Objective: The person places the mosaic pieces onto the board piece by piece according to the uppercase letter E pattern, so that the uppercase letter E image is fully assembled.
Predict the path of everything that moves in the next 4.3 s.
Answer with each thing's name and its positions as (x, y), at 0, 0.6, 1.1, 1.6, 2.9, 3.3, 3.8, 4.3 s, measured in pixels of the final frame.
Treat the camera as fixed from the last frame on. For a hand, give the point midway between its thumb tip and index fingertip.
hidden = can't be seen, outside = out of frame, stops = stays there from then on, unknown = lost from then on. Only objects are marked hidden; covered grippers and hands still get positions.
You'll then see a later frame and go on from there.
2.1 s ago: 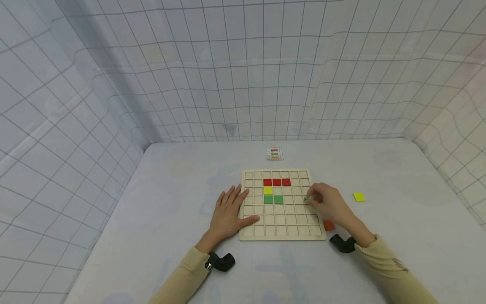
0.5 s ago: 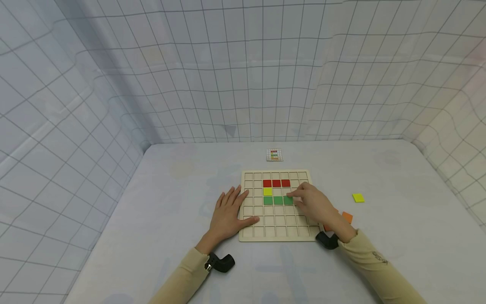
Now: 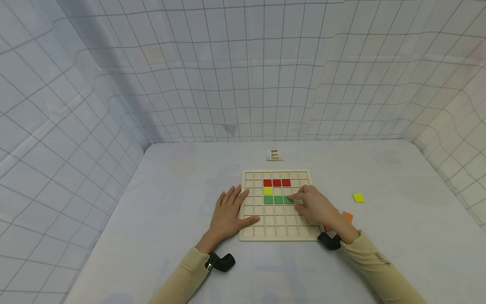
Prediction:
yellow square tile: (358, 198) (358, 198) (359, 197) (359, 197) (345, 199) (325, 197) (284, 207) (269, 211)
right hand: (284, 202) (309, 202) (332, 201) (346, 201) (338, 200) (315, 198) (276, 208) (262, 211)

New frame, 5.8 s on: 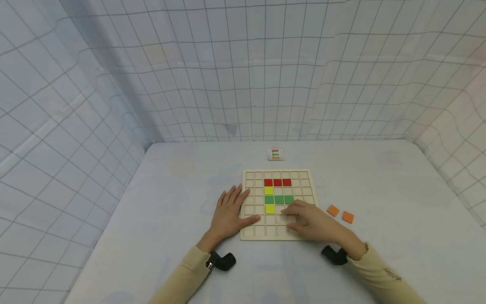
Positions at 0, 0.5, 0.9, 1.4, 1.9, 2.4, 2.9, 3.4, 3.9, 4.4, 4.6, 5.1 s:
orange square tile: (333, 210) (333, 211) (333, 211) (331, 208) (324, 206) (299, 213) (273, 222) stops
right hand: (277, 219) (317, 209) (326, 211) (324, 210) (315, 207) (288, 215) (264, 221) (264, 219) (264, 223) (273, 232) (284, 228) (319, 227)

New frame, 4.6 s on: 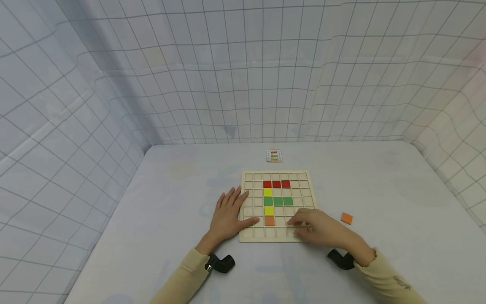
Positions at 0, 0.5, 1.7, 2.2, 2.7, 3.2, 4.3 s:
orange square tile: (328, 226) (328, 226) (328, 222) (320, 211) (290, 217) (280, 220) (280, 221)
right hand: (283, 230) (319, 227) (322, 221) (311, 213) (282, 218) (274, 219) (278, 223)

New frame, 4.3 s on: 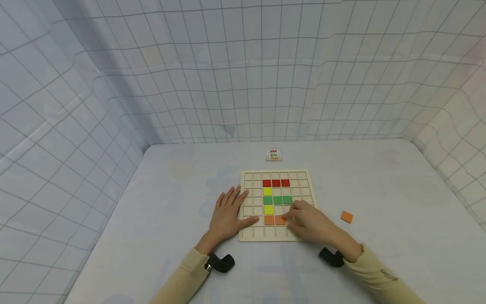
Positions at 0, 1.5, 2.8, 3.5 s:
orange square tile: (346, 217) (342, 217) (291, 217) (290, 219)
right hand: (278, 223) (332, 218) (282, 217) (284, 220)

